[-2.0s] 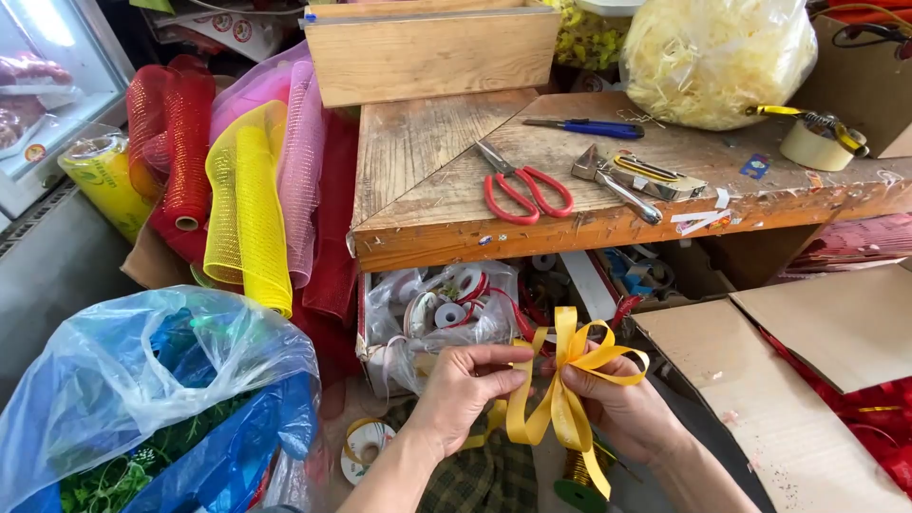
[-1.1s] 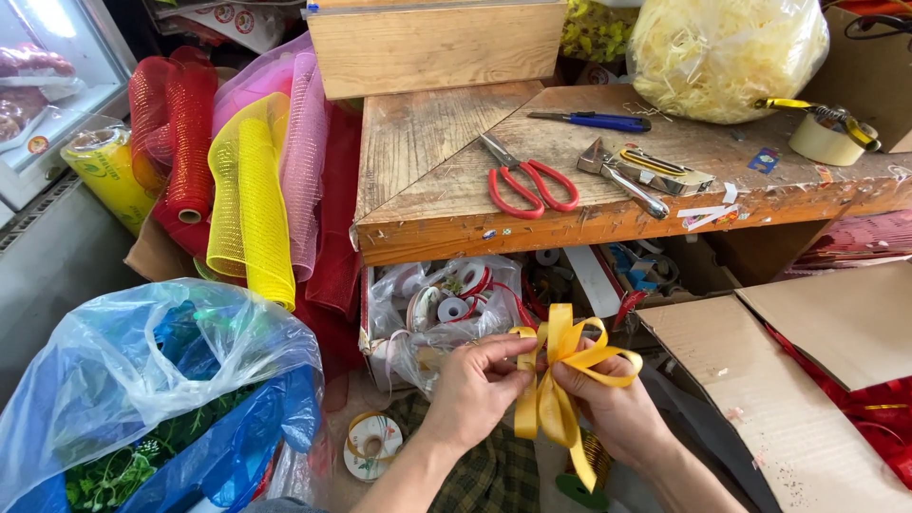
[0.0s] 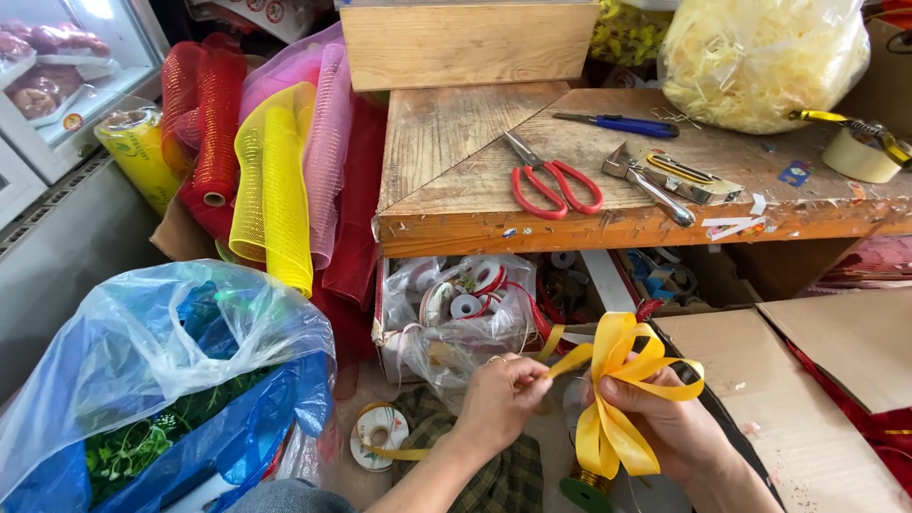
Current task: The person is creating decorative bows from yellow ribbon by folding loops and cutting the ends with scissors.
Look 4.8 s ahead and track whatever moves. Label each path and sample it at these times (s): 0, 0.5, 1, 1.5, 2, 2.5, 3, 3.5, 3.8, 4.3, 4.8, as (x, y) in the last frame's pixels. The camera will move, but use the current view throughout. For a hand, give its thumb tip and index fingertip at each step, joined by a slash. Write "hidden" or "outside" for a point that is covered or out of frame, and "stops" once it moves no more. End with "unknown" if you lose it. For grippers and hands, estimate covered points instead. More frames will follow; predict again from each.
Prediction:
yellow ribbon bow: (613, 382) (610, 379) (606, 376) (587, 377) (595, 375) (587, 379) (787, 310) (559, 466) (537, 488) (577, 372) (603, 363)
left hand: (549, 385)/(553, 386) (544, 372)/(551, 362) (556, 386)/(563, 350) (559, 391)/(570, 355) (569, 394)/(571, 345) (568, 401)/(573, 329) (547, 398)/(553, 400) (525, 369)/(506, 398) (586, 424)/(548, 463) (520, 338)/(523, 334) (497, 339)/(504, 332)
right hand: (606, 377)/(590, 361) (599, 379)/(587, 362) (598, 379)/(586, 364) (574, 383)/(570, 364) (578, 378)/(567, 367) (565, 383)/(562, 373) (761, 315)/(776, 311) (543, 500)/(527, 484) outside/(510, 497) (564, 385)/(557, 376) (591, 366)/(589, 361)

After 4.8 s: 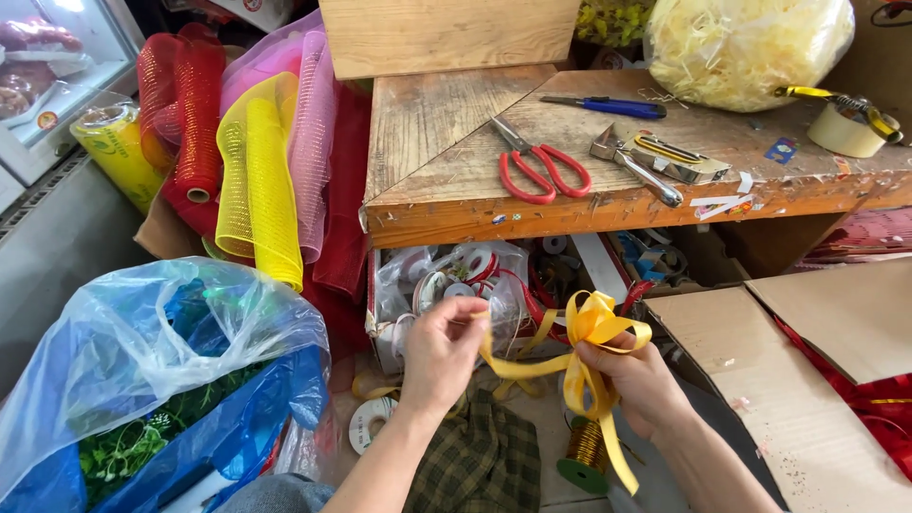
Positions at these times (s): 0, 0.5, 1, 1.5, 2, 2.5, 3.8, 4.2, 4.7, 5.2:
yellow ribbon bow: (591, 342) (586, 354) (584, 355) (569, 356) (562, 369) (558, 356) (556, 353) (501, 318) (483, 329) (511, 366)
left hand: (485, 322)/(492, 314) (542, 367)/(543, 330) (543, 364)/(546, 328) (543, 364)/(546, 331) (542, 378)/(559, 344) (544, 365)/(540, 363) (549, 364)/(546, 346) (496, 328)/(492, 319) (481, 340)/(474, 337) (506, 371)/(500, 355)
right hand: (580, 345)/(578, 340) (577, 354)/(562, 340) (577, 352)/(561, 338) (564, 356)/(552, 343) (545, 370)/(539, 364) (548, 352)/(540, 350) (559, 358)/(553, 336) (607, 348)/(600, 345) (551, 375)/(558, 356) (617, 316)/(623, 310)

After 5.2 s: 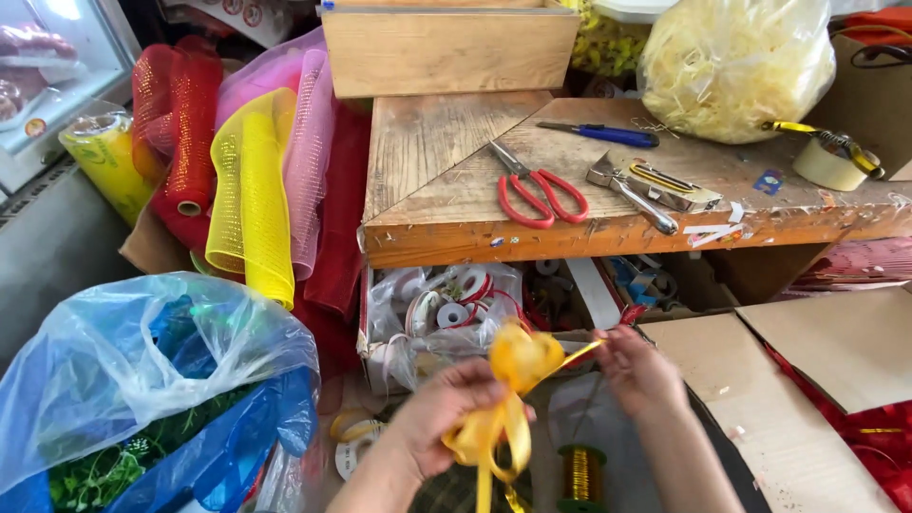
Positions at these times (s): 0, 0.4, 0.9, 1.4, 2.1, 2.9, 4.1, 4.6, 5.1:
yellow ribbon bow: (510, 388) (443, 332) (422, 322) (453, 334) (423, 314) (529, 376) (517, 355) (525, 352) (531, 350)
red-handled scissors: (533, 188) (533, 188) (568, 234) (555, 427) (529, 178) (546, 174) stops
left hand: (506, 393)/(499, 376) (440, 331)/(439, 315) (424, 324)/(413, 316) (449, 331)/(452, 312) (421, 312)/(413, 305) (523, 385)/(521, 374) (509, 354)/(502, 354) unknown
right hand: (612, 337)/(617, 330) (557, 204)/(563, 195) (577, 253)/(577, 237) (526, 441)/(529, 435) (513, 184)/(539, 150) (525, 399)/(516, 401) (534, 397)/(528, 370) unknown

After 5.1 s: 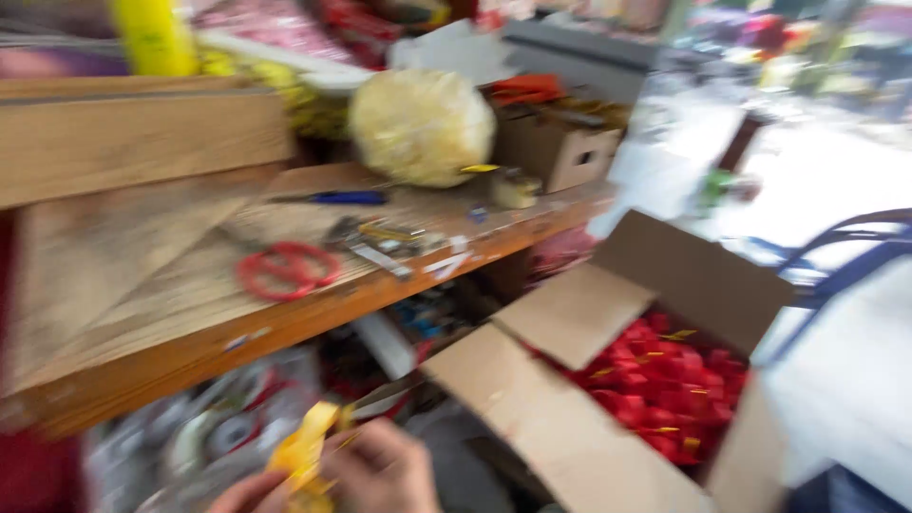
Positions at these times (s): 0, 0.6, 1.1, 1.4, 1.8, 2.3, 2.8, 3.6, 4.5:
yellow ribbon bow: (306, 456) (276, 482) (286, 482) (286, 484) (285, 500) (308, 492) (317, 487) (313, 483) (282, 505)
gold twist tie piece: hidden (315, 462) (330, 454) (328, 457) (328, 472) (326, 435) (322, 421) (333, 411) (315, 496)
left hand: (278, 507)/(284, 479) (258, 486)/(260, 469) (266, 486)/(272, 470) (272, 486)/(277, 471) (285, 488)/(283, 478) (303, 491)/(303, 475) (311, 502)/(306, 475) (327, 506)/(324, 492) (283, 491)/(280, 481)
right hand: (324, 455)/(325, 451) (304, 497)/(300, 471) (317, 485)/(317, 445) (299, 506)/(292, 494) outside (325, 487)/(329, 482) (328, 471)/(328, 468) (337, 458)/(337, 459) outside/(301, 493)

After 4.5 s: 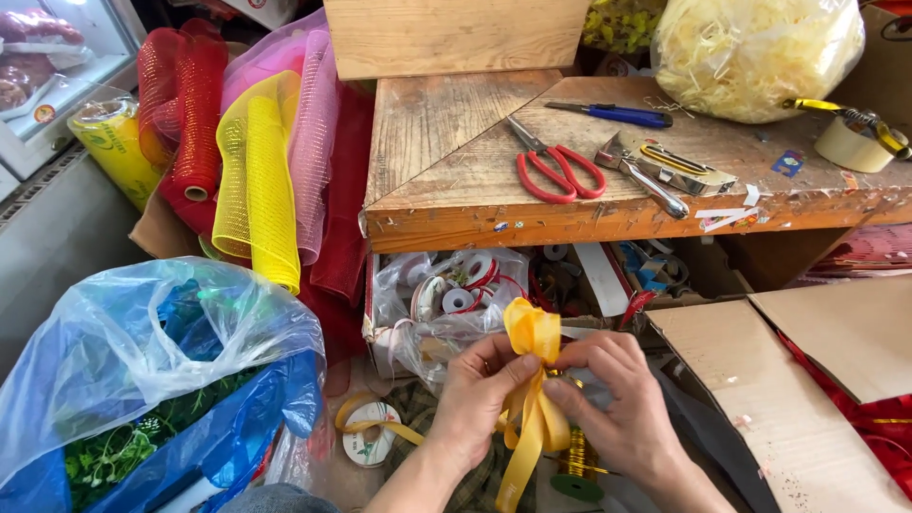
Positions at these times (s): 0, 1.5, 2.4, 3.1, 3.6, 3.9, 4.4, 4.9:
yellow ribbon bow: (537, 370) (523, 363) (528, 363) (535, 366) (540, 368) (548, 368) (561, 375) (557, 394)
gold twist tie piece: (566, 378) hidden (556, 410) (568, 415) (586, 421) (596, 424) hidden hidden
cardboard box of red bows: (819, 392) (819, 392) outside outside outside (883, 431) stops
left hand: (539, 360)/(535, 351) (524, 377)/(521, 356) (527, 371)/(520, 351) (535, 377)/(527, 354) (536, 374)/(531, 355) (539, 371)/(537, 355) (550, 372)/(553, 366) (555, 384)/(557, 371)
right hand: (547, 385)/(554, 369) (639, 356)/(631, 351) (829, 459)/(826, 443) outside (867, 496)/(873, 512) (641, 437)/(642, 413) (567, 397)/(555, 376) (578, 376)/(553, 366)

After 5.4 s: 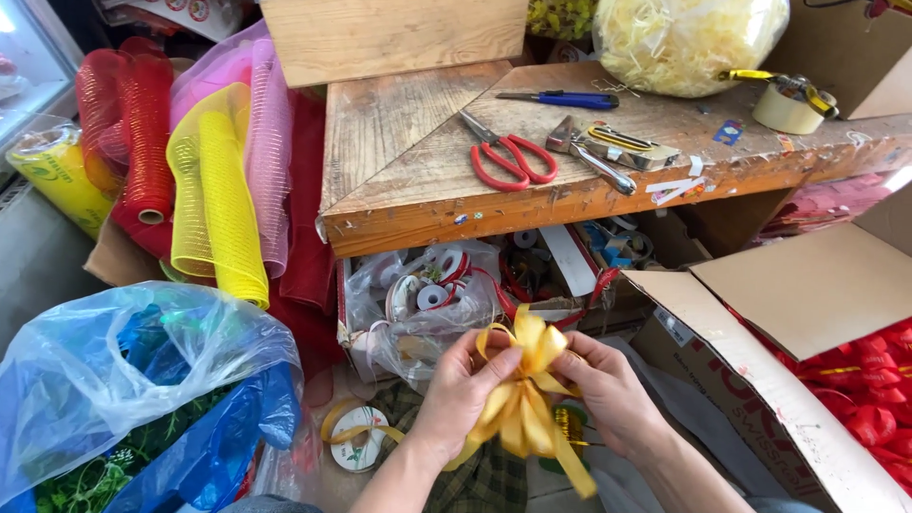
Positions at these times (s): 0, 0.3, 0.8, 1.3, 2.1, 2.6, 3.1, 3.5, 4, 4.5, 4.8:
yellow ribbon bow: (524, 379) (531, 374) (525, 361) (529, 372) (538, 365) (531, 365) (527, 374) (535, 383) (524, 360) (507, 352) (507, 356)
left hand: (517, 352)/(512, 345) (528, 370)/(528, 355) (517, 382)/(521, 351) (532, 395)/(520, 365) (534, 375)/(530, 364) (510, 352)/(507, 336) (512, 348)/(503, 341) (538, 376)/(543, 368) (520, 385)/(515, 343) (509, 362)/(505, 339) (515, 369)/(510, 341)
right hand: (552, 352)/(540, 353) (552, 347)/(540, 335) (544, 371)/(542, 349) (552, 358)/(536, 350) (548, 359)/(536, 353) (546, 359)/(539, 354) (539, 359)/(527, 357) (537, 362)/(529, 374) (553, 361)/(541, 342) (537, 375)/(523, 351) (529, 373)/(521, 348)

